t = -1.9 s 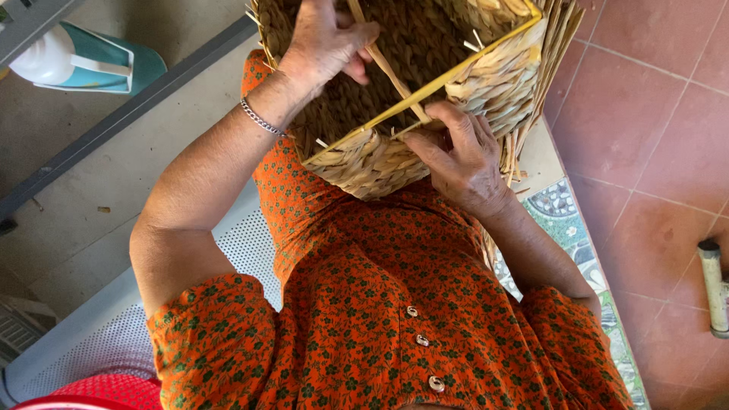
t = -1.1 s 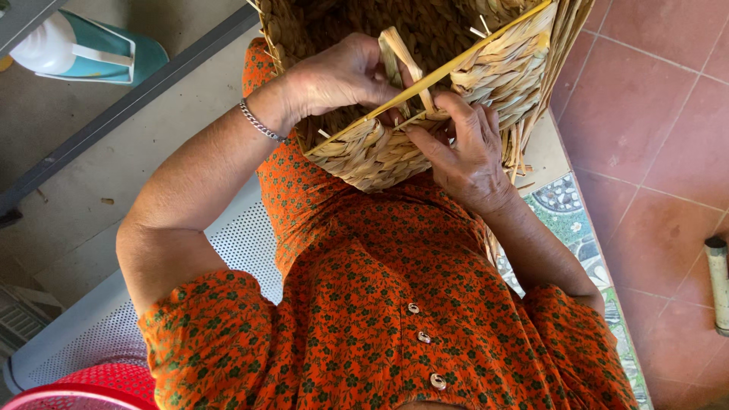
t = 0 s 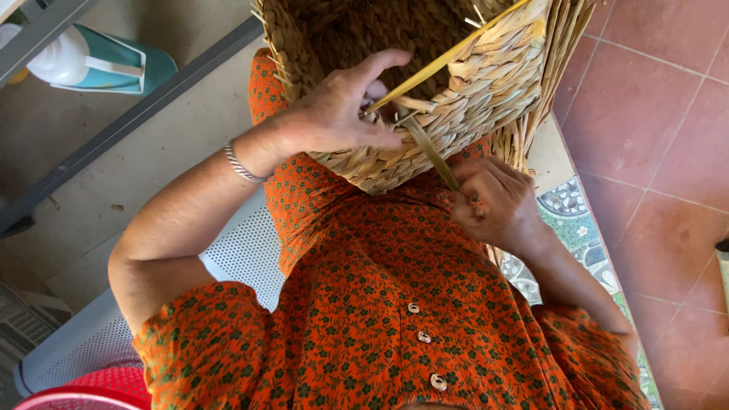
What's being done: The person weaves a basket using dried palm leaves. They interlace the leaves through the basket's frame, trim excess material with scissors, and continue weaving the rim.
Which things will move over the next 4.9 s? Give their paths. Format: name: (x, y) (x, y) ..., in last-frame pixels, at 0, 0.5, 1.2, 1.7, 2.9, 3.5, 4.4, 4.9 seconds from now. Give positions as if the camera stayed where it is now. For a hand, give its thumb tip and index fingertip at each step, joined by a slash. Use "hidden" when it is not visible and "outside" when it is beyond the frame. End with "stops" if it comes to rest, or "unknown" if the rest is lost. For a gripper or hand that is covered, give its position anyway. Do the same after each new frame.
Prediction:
dried palm leaf strip: (431, 154) (438, 169) (423, 151) (431, 36) (383, 74) (397, 76) (401, 86) (425, 149)
left hand: (399, 143)/(407, 59) (391, 134)/(407, 113) (390, 130)/(410, 109) (376, 96)/(406, 82) (368, 51)/(363, 20) (394, 86)/(401, 78) (405, 115)/(423, 94) (392, 152)/(402, 77)
right hand: (469, 193)/(475, 197) (468, 228)/(467, 195) (426, 177)/(431, 179) (427, 110)/(411, 119) (438, 123)/(412, 127) (438, 131)/(411, 129) (414, 131)/(423, 124) (453, 167)/(454, 172)

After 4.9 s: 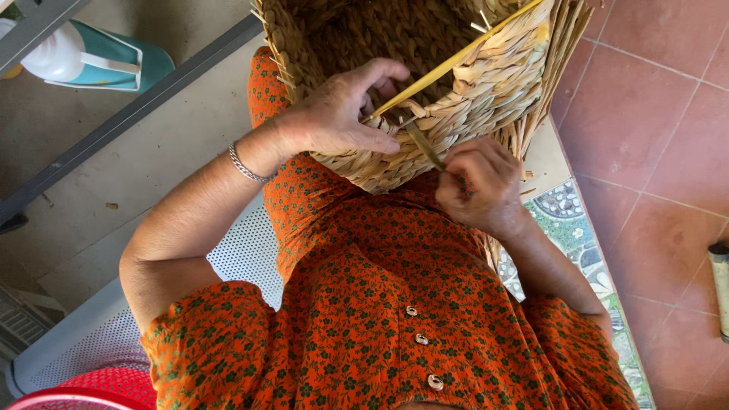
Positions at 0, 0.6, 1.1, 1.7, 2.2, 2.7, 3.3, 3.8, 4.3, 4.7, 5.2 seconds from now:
dried palm leaf strip: (426, 148) (399, 174) (395, 171) (376, 129) (409, 97) (382, 74) (401, 82) (402, 93) (402, 95) (398, 91) (405, 115)
left hand: (393, 150)/(404, 75) (403, 141)/(411, 94) (400, 114)/(400, 105) (380, 113)/(411, 92) (392, 80)/(401, 88) (378, 46)/(374, 49) (373, 74)/(385, 62) (404, 111)/(414, 90) (402, 115)/(424, 97) (396, 101)/(409, 85) (364, 101)/(382, 64)
right hand: (453, 167)/(454, 172) (425, 222)/(423, 213) (414, 133)/(418, 124) (414, 110)/(408, 98) (420, 123)/(433, 103) (433, 123)/(430, 117) (430, 130)/(414, 129) (434, 136)/(421, 125) (412, 128)/(428, 122) (425, 131)/(430, 137) (420, 143)/(431, 146)

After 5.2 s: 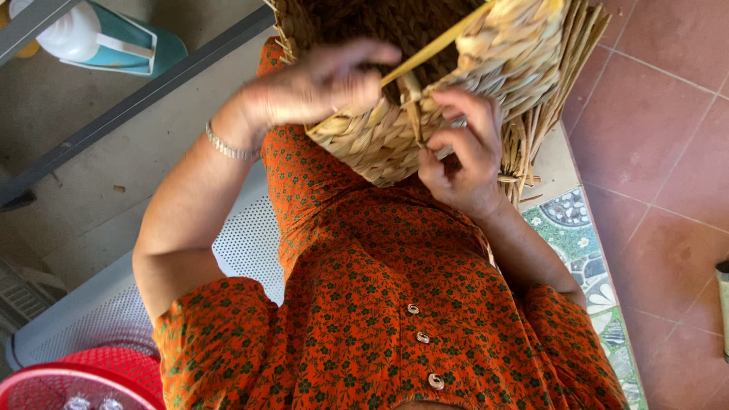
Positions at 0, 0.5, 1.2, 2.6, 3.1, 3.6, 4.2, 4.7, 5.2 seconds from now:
woven rectangular basket: (416, 63) (408, 61) (381, 73) (350, 69) (347, 66) (353, 66) (356, 64) (365, 69) (366, 70)
dried palm leaf strip: (413, 114) (393, 143) (366, 212) (347, 162) (337, 162) (306, 83) (316, 94) (332, 97) (348, 99)
left hand: (373, 97)/(392, 60) (371, 122)/(393, 76) (334, 186)/(343, 152) (331, 112)/(346, 98) (326, 121)/(348, 79) (319, 102)/(347, 77) (314, 73)/(327, 78) (339, 103)/(336, 102) (350, 111)/(352, 94)
right hand: (427, 143)/(438, 146) (392, 199)/(398, 197) (516, 130)/(538, 82) (356, 149)/(349, 139) (347, 133)/(351, 123) (345, 111)/(346, 105) (365, 125)/(367, 117) (370, 153)/(362, 130) (370, 144)/(368, 132)

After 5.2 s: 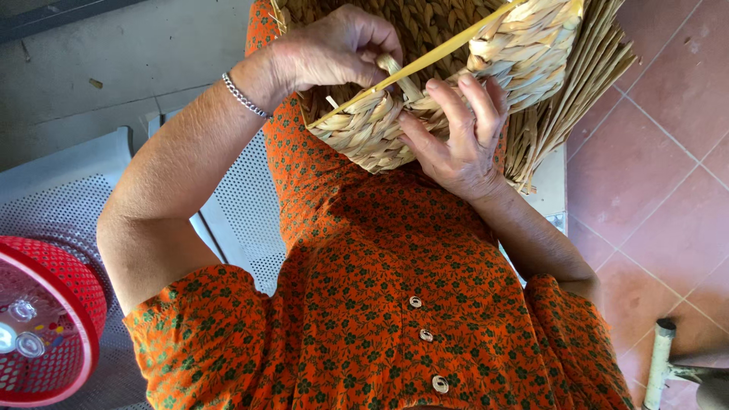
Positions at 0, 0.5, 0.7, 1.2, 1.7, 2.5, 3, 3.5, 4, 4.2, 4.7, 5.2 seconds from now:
dried palm leaf strip: (401, 77) (400, 80) (401, 84) (408, 91) (408, 129) (404, 131) (413, 129) (407, 76) (407, 78) (399, 76) (373, 56) (384, 72)
left hand: (391, 89)/(396, 71) (392, 98)/(406, 79) (392, 103)/(403, 90) (396, 103)/(420, 77) (385, 128)/(403, 45) (394, 115)/(399, 87) (390, 100)/(392, 97) (384, 105)/(353, 95) (393, 101)/(348, 95) (397, 94)/(363, 102) (390, 82)/(392, 74) (351, 78)/(386, 72)
right hand: (403, 130)/(407, 118) (399, 129)/(403, 115) (405, 128)/(404, 114) (401, 119)/(414, 115) (422, 156)/(432, 155) (399, 123)/(408, 117) (405, 123)/(414, 120) (395, 114)/(391, 99) (400, 113)/(403, 107) (401, 106)/(399, 86) (406, 122)/(404, 95) (407, 126)/(398, 116)

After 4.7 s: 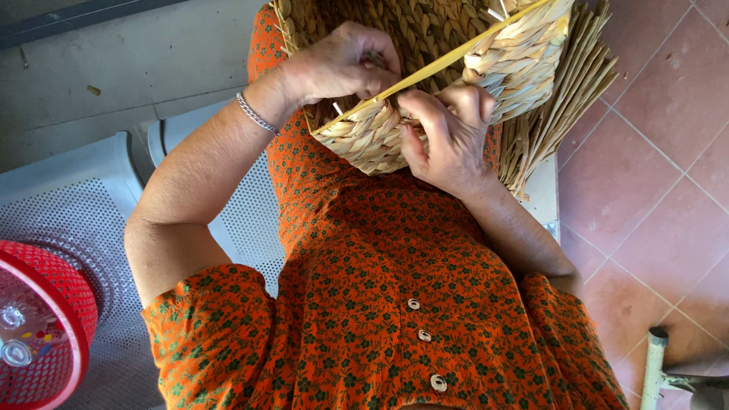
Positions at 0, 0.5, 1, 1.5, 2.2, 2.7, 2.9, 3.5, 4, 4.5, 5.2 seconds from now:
woven rectangular basket: (421, 52) (420, 54) (423, 57) (420, 56) (417, 55) (417, 53) (408, 53) (416, 52) (412, 49) stops
dried palm leaf strip: (377, 61) (388, 77) (399, 94) (399, 99) (395, 125) (392, 128) (392, 129) (410, 109) (407, 108) hidden hidden
left hand: (393, 87)/(394, 79) (354, 83)/(388, 78) (390, 100)/(411, 87) (389, 107)/(421, 86) (387, 120)/(413, 76) (386, 114)/(411, 77) (388, 116)/(407, 91) (409, 103)/(415, 102) (409, 105)/(417, 97) (421, 85)/(417, 80) (435, 94)/(436, 87)
right hand: (408, 126)/(408, 100) (409, 130)/(401, 119) (408, 128)/(403, 118) (394, 120)/(410, 115) (390, 161)/(401, 158) (378, 162)/(391, 162) (393, 159)/(401, 153) (417, 114)/(426, 110) (410, 124)/(420, 108) (468, 94)/(582, 24) (447, 98)/(561, 33)

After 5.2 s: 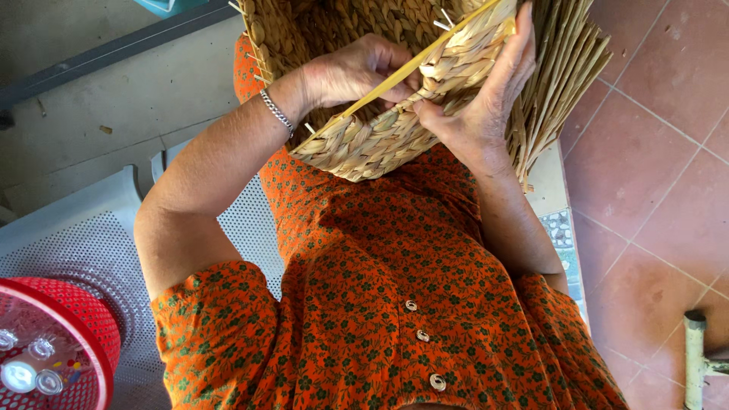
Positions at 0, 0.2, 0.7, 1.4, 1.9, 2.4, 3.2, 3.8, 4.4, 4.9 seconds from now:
woven rectangular basket: (382, 57) (380, 54) (379, 55) (375, 55) (367, 47) (370, 28) (359, 34) (351, 75) (356, 81) (359, 77)
black-handled scissors: hidden hidden hidden hidden hidden hidden hidden (511, 132) (476, 130) (464, 124)
left hand: (414, 98)/(415, 92) (402, 104)/(407, 101) (404, 106)/(418, 79) (400, 110)/(407, 102) (411, 90)/(419, 91) (425, 136)/(437, 125) (350, 105)/(355, 65) (349, 144)/(382, 146) (373, 149)/(389, 162) (374, 147)/(389, 164)
right hand: (428, 101)/(524, 27) (422, 100)/(524, 25) (410, 108)/(428, 104) (480, 81)/(492, 84) (645, 127)/(630, 121) unknown

